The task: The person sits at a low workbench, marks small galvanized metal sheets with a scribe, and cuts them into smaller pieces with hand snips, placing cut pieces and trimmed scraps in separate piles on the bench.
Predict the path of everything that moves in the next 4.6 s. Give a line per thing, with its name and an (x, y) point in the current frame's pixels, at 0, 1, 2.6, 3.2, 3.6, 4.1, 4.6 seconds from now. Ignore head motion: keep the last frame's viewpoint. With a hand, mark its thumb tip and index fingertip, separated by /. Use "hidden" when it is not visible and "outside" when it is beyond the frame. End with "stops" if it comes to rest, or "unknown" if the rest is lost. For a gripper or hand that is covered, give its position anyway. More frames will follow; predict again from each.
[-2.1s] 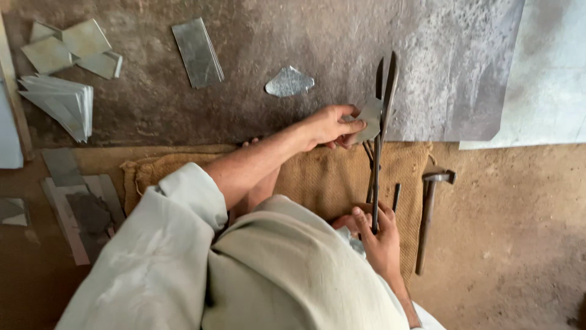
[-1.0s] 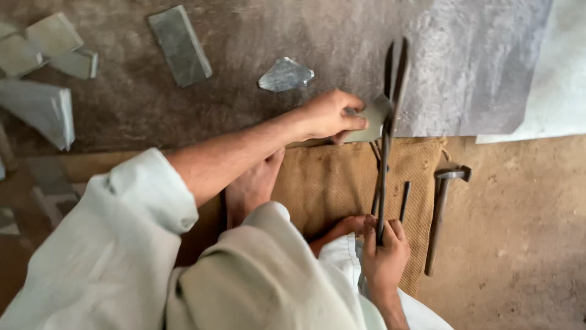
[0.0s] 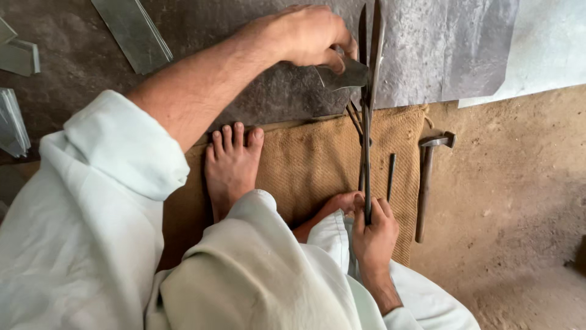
large metal hand snips: (367, 105) (367, 108) (365, 102) (358, 102) (356, 110) stops
shaped galvanized metal piece: (344, 73) (349, 47) outside (246, 52) stops
stack of long galvanized sheets: (134, 31) (134, 31) (134, 31) (134, 31) (184, 70) (285, 153) (286, 158)
left hand: (340, 76)/(350, 62) (349, 48)/(342, 41) outside (164, 40)/outside (184, 60)/(159, 39) (289, 161)/(297, 114) (287, 165)/(301, 124)
right hand: (358, 201)/(361, 208) (360, 196)/(372, 186) (353, 177)/(359, 176) (353, 180)/(356, 173) (334, 170)/(351, 154) (286, 186)/(287, 146) (286, 190)/(288, 147)

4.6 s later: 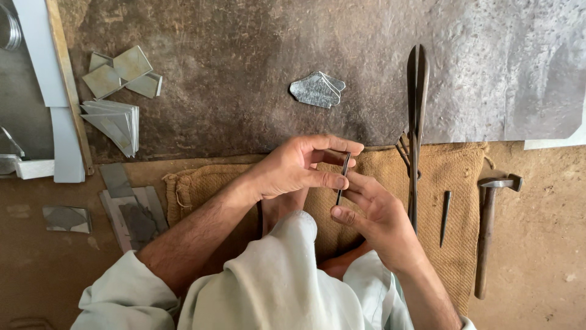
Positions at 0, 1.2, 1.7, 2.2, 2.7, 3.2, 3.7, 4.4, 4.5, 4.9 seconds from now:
stack of long galvanized sheets: (343, 178) (376, 107) (401, 93) (400, 99) (400, 101) (401, 102) (400, 105) (405, 117) (405, 117) (396, 121)
left hand: (343, 186)/(358, 150) (374, 126)/(379, 85) (403, 112)/(404, 74) (401, 122)/(403, 79) (399, 122)/(401, 81) (400, 121)/(400, 79) (387, 127)/(404, 111) (404, 157)/(404, 131) (404, 156)/(405, 131) (402, 156)/(405, 124)
right hand: (338, 212)/(342, 173) (396, 190)/(457, 168) (409, 217)/(411, 208) (410, 218)/(404, 211) (397, 215)/(396, 211) (410, 221)/(403, 214) (411, 210)/(403, 215) (399, 210)/(406, 211) (400, 213)/(405, 212) (396, 216)/(401, 210)

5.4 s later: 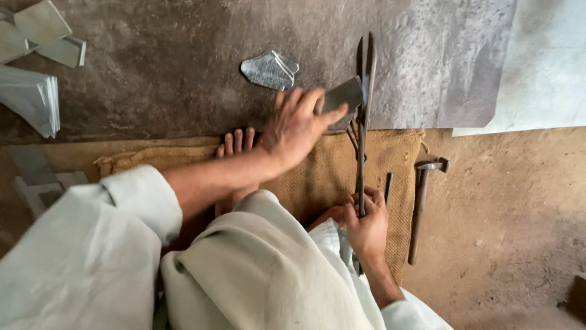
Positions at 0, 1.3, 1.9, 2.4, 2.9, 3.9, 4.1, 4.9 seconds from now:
stack of long galvanized sheets: (343, 97) (339, 82) (348, 70) (350, 81) (349, 94) outside outside (350, 188)
left hand: (326, 126)/(345, 109) (324, 93)/(324, 87) (346, 81)/(346, 80) (351, 93)/(349, 94) (351, 101)/(349, 104) unknown
right hand: (350, 204)/(351, 198) (345, 201)/(346, 199) (350, 198)/(354, 203) (355, 197)/(359, 192) (355, 196)/(357, 189) (350, 187)/(357, 191) (351, 188)/(362, 182) (374, 203)/(368, 161)

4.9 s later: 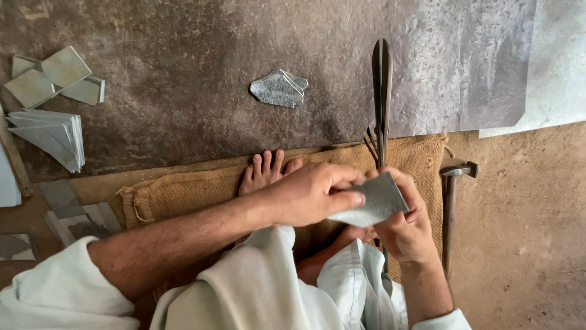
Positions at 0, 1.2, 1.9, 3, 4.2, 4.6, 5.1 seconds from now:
stack of long galvanized sheets: (371, 202) (377, 90) (375, 100) (373, 112) (365, 122) (364, 125) (364, 113)
left hand: (357, 201)/(359, 192) (371, 94)/(372, 83) (373, 109)/(372, 105) (370, 119)/(372, 115) (363, 130)/(362, 121) (359, 130)/(363, 119) (354, 120)/(364, 108)
right hand: (399, 217)/(388, 172) (370, 222)/(367, 220) (372, 218)/(376, 215) (371, 204)/(372, 208) (380, 234)/(384, 237) (382, 239)/(387, 249) (379, 237)/(380, 238)

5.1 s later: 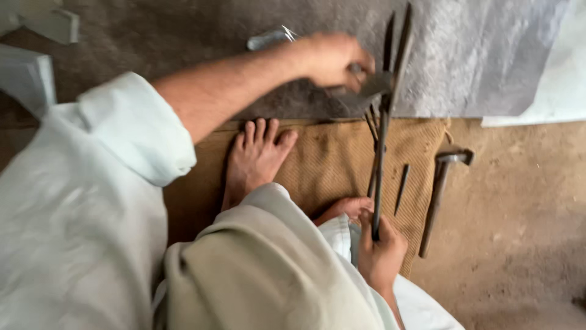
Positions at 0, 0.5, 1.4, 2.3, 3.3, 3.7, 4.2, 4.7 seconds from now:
stack of long galvanized sheets: (370, 85) (362, 69) (375, 62) (375, 72) (303, 61) (281, 57) hidden hidden
pile of shaped galvanized pieces: (275, 38) (275, 38) (275, 38) (275, 38) (275, 38) (285, 52) (283, 98) (238, 123)
left hand: (358, 92)/(370, 79) (359, 77)/(350, 72) (374, 68)/(369, 40) (373, 77)/(373, 58) unknown
right hand: (367, 214)/(368, 215) (358, 207)/(357, 204) (361, 196)/(364, 198) (367, 190)/(374, 186) (363, 184)/(373, 179) (366, 177)/(387, 167) (284, 122)/(283, 66) (238, 155)/(247, 94)

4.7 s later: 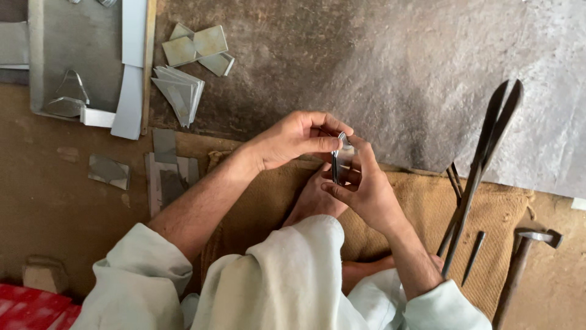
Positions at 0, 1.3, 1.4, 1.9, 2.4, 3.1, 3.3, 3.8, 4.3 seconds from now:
large metal hand snips: (476, 172) (492, 175) (493, 181) (497, 174) (490, 176) (471, 174) stops
pile of shaped galvanized pieces: (340, 158) (61, 79) (67, 82) stops
stack of short galvanized sheets: (109, 171) (109, 171) (109, 171) (109, 171) (114, 172) (292, 109) (339, 94) (336, 86) (338, 88)
dark gray metal template: (108, 170) (108, 170) (108, 170) (108, 170) (109, 170) (289, 111) (338, 96) (351, 177) (330, 193)
left hand: (337, 144)/(348, 133) (37, 64)/(22, 59) (44, 68)/(34, 66) (58, 115)/(45, 113) (130, 166)/(95, 161) (308, 116)/(294, 78) (350, 101)/(352, 59) (359, 158)/(360, 121) (333, 122)/(326, 63)
right hand: (327, 187)/(346, 138) (481, 164)/(519, 157) (489, 173)/(527, 167) (490, 181)/(518, 179) (490, 185)/(508, 186) (470, 191)/(499, 184) (468, 188)/(493, 186) (386, 204)/(419, 178) (337, 207)/(344, 196)

